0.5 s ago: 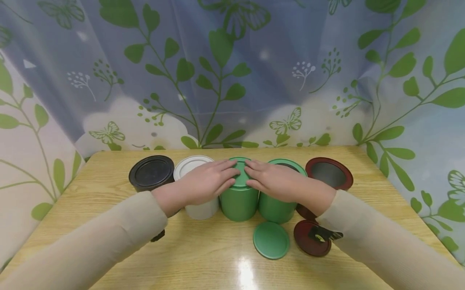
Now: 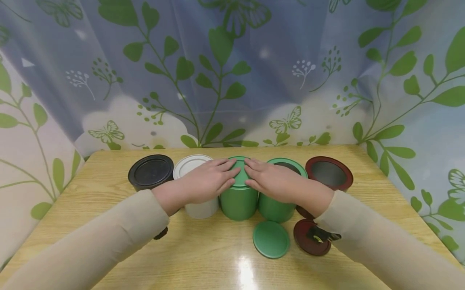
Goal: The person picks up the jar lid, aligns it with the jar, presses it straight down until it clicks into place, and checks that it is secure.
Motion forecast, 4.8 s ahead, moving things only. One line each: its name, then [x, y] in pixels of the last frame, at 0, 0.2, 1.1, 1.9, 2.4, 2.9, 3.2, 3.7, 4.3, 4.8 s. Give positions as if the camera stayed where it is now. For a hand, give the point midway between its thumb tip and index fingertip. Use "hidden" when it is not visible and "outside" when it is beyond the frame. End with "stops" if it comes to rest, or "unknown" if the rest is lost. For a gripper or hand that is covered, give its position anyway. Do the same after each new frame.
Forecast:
left hand: [238, 175] [238, 174] [241, 175] [243, 183] [249, 214] [253, 234] [257, 235] [260, 241] [262, 243] [261, 235]

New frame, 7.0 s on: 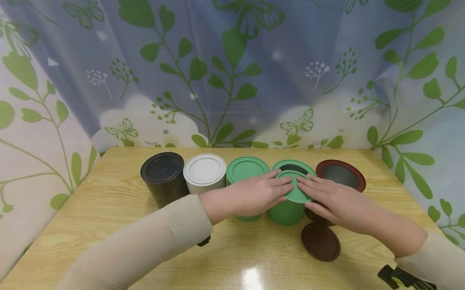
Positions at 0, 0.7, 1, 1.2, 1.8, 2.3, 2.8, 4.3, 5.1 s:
green round jar lid: [294, 186] [294, 179] stops
right hand: [297, 193] [297, 186] [297, 183] [296, 182] [295, 181] [296, 183] [294, 182] [319, 233] [317, 241]

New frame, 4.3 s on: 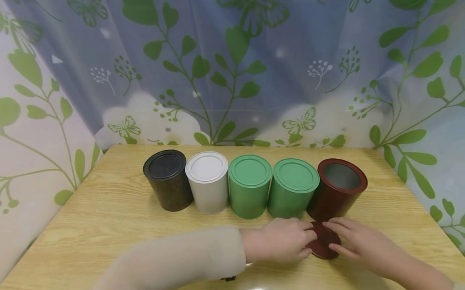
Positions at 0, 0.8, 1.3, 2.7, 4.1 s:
dark red round jar lid: [323, 240] [324, 241] [321, 244] [335, 223] [337, 205]
left hand: [307, 240] [310, 240] [308, 248] [322, 226] [328, 210]
right hand: [320, 231] [318, 239] [317, 245] [336, 230] [339, 213]

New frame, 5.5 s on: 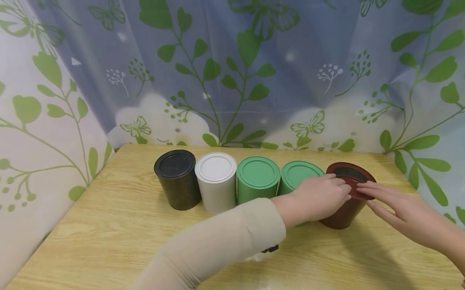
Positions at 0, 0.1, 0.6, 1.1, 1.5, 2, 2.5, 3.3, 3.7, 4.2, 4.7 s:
dark red round jar lid: [352, 188] [353, 186] [351, 177] stops
left hand: [342, 194] [342, 194] [345, 186] [348, 181] [349, 180] [350, 178] [350, 179] [349, 178] [344, 177] [341, 175] [353, 178]
right hand: [354, 193] [354, 192] [350, 182] [347, 178] stops

